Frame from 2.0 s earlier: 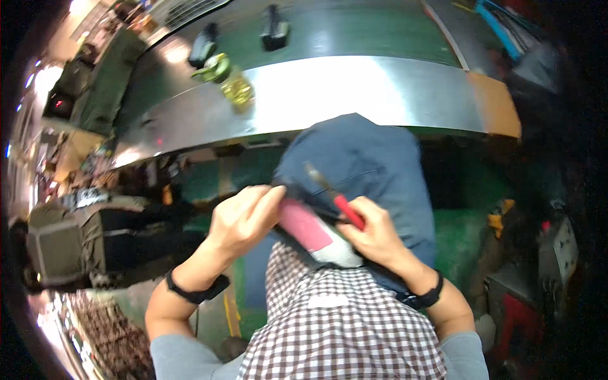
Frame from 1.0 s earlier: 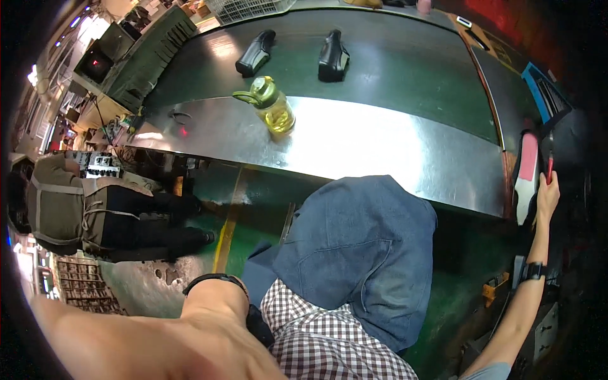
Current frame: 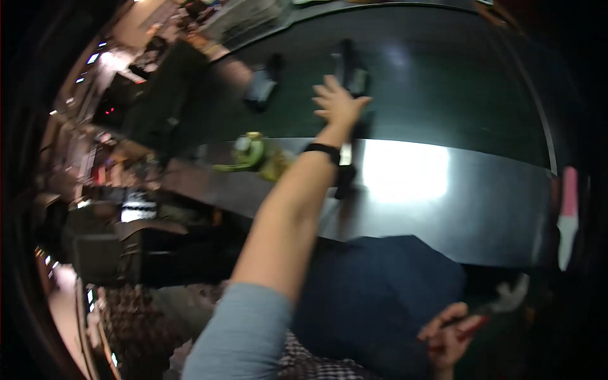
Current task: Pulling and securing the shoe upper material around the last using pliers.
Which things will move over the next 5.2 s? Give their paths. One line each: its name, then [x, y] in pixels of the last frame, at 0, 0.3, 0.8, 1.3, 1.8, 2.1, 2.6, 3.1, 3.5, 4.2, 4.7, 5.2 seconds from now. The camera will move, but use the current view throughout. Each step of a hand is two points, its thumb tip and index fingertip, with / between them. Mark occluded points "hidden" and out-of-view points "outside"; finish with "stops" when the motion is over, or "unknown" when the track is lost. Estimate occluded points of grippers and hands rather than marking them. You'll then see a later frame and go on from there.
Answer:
red-handled lasting pliers: [483, 316] [491, 313] [486, 308] [395, 337] [418, 332] [425, 320] [422, 310] outside [386, 373] [397, 367] outside outside
black shoe on last with pink and white insole: [350, 68] [359, 73] [363, 194] outside [344, 368] [341, 374] [342, 369] [339, 372] [329, 376] [348, 359] [351, 369] [336, 358]
left hand: [372, 105]/[331, 79] [373, 100]/[336, 80] [299, 182]/[339, 183] [269, 330]/[305, 338] [349, 343]/[351, 317] [365, 333]/[372, 312] [372, 313]/[374, 307] [377, 314]/[375, 309] [378, 321]/[375, 316] [371, 356]/[358, 293] outside/[333, 356] [362, 362]/[344, 328]
right hand: [444, 332]/[463, 319] [451, 325]/[495, 301] [448, 325]/[462, 321] [371, 359]/[376, 349] [385, 347]/[399, 340] [389, 335]/[406, 324] [401, 329]/[409, 321] outside outside outside/[385, 375] outside/[380, 375] outside

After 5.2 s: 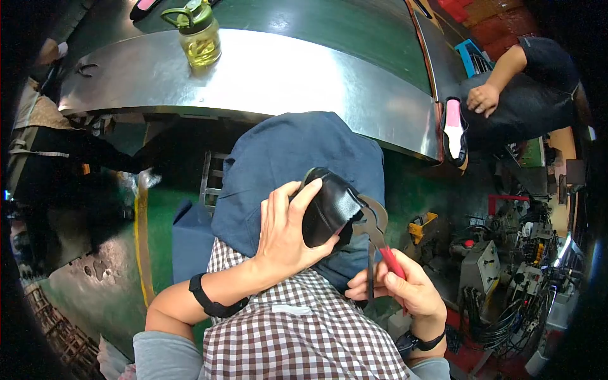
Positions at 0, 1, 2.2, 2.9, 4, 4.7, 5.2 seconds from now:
red-handled lasting pliers: [380, 247] [364, 236] [338, 228] [336, 222] [352, 211] [336, 216] [342, 212]
black shoe on last with pink and white insole: [330, 209] [315, 209] [300, 218] [287, 215] [297, 209] [280, 213] [286, 212]
left hand: [328, 237]/[316, 181] [322, 236]/[303, 176] [283, 260]/[265, 221] [281, 263]/[271, 223] [285, 257]/[278, 265] [275, 259]/[277, 273] [279, 257]/[274, 275]
right hand: [385, 271]/[375, 272] [357, 259]/[358, 254] [318, 250]/[340, 240] [323, 251]/[336, 239] [333, 239]/[346, 227] [318, 249]/[334, 237] [326, 244]/[339, 231]

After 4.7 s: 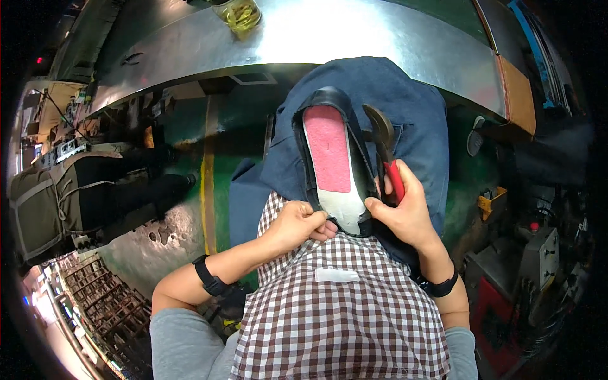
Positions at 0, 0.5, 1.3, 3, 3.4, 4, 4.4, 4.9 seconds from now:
red-handled lasting pliers: [389, 163] [396, 161] [546, 74] [449, 127] [450, 110] [388, 109] [379, 110] [405, 117]
black shoe on last with pink and white insole: [333, 163] [339, 162] [513, 84] [528, 84] [528, 84] [528, 84] [528, 84] hidden
black shoe on last with pink and white insole: outside outside outside hidden outside [329, 163] [334, 150] [366, 133]
left hand: [326, 213]/[328, 228] [330, 209]/[323, 229] [300, 102]/[311, 123] unknown
right hand: [368, 200]/[386, 187] [378, 196]/[393, 182] [531, 89]/[540, 89] [424, 126]/[429, 126] [429, 120]/[433, 122] [380, 138]/[370, 121] [367, 138]/[371, 122] [373, 148]/[400, 141]

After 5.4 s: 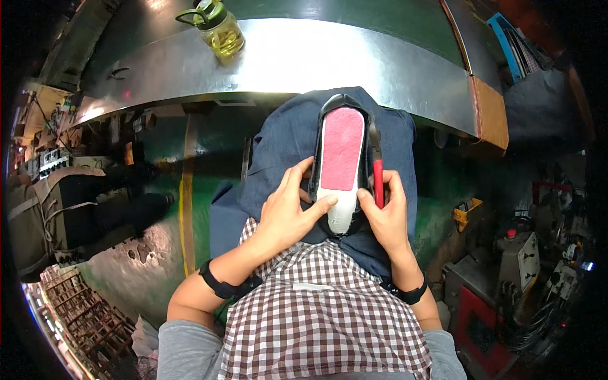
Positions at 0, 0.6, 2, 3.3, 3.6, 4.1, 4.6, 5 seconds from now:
red-handled lasting pliers: [377, 161] [388, 172] [394, 182] [377, 208] [387, 252] [401, 227] [397, 219] [405, 210]
black shoe on last with pink and white insole: [341, 163] [341, 167] [345, 176] [352, 170] [361, 206] [353, 175] [360, 167] [365, 171]
left hand: [329, 199]/[307, 160] [314, 210]/[311, 166] [343, 110]/[337, 109] [355, 193]/[314, 113] [361, 234]/[324, 154] [354, 207]/[338, 134] [354, 201]/[340, 126] [361, 199]/[345, 130]
right hand: [361, 190]/[373, 185] [374, 203]/[381, 188] [400, 237]/[390, 207] [357, 223]/[368, 218] [366, 253]/[371, 236] [392, 255]/[388, 235] [384, 248]/[388, 229] [386, 222]/[402, 212]

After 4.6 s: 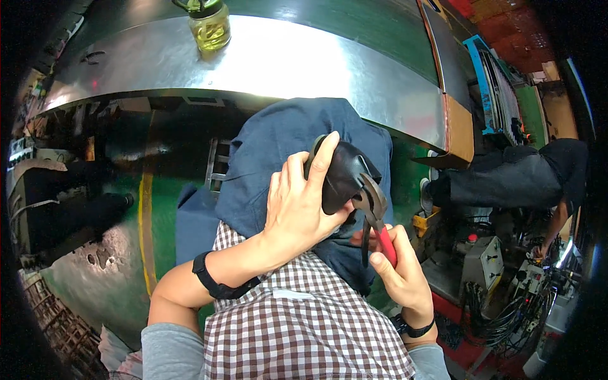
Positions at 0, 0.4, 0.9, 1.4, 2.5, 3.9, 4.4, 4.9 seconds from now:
red-handled lasting pliers: [378, 226] [382, 217] [377, 246] [384, 278] [408, 228] [368, 184] [369, 178] [457, 123]
black shoe on last with pink and white insole: [344, 177] [347, 180] [329, 205] [308, 270] [327, 273] [343, 189] [340, 187] [400, 149]
left hand: [334, 209]/[330, 135] [343, 207]/[335, 140] [327, 235]/[315, 169] [293, 279]/[292, 255] [323, 275]/[300, 238] [310, 219]/[300, 148] [295, 228]/[296, 203] [330, 158]/[318, 125]
right hand: [367, 254]/[369, 236] [363, 229]/[379, 220] [375, 257]/[380, 246] [384, 289]/[389, 281] [397, 254]/[390, 238] [339, 217]/[358, 204] [349, 206]/[364, 199] [438, 149]/[450, 146]

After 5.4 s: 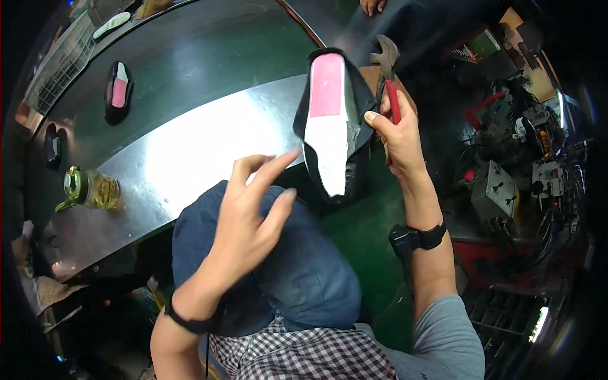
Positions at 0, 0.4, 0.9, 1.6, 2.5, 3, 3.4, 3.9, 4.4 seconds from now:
red-handled lasting pliers: [389, 82] [352, 84] [355, 132] hidden hidden hidden [301, 116] stops
black shoe on last with pink and white insole: [331, 123] [313, 123] [314, 125] hidden hidden hidden [346, 33] [346, 33] hidden
blue denim cloth: [280, 261] [280, 261] [280, 261] [280, 261] [196, 230] [201, 167] [210, 154] [158, 173] [208, 162]
left hand: [287, 198]/[292, 156] [325, 136]/[330, 121] [323, 127]/[322, 124] [240, 286]/[195, 259] [145, 291]/[129, 288] [99, 36]/[105, 39] [194, 184]/[167, 152] [169, 199]/[121, 163] [208, 189]/[177, 170]
right hand: [368, 115]/[384, 110] [339, 112]/[350, 105] [326, 162]/[353, 151] [231, 142]/[224, 133] [271, 130]/[253, 105] [218, 77]/[232, 27] [189, 164]/[178, 139] [151, 146]/[153, 158] [213, 154]/[210, 125]

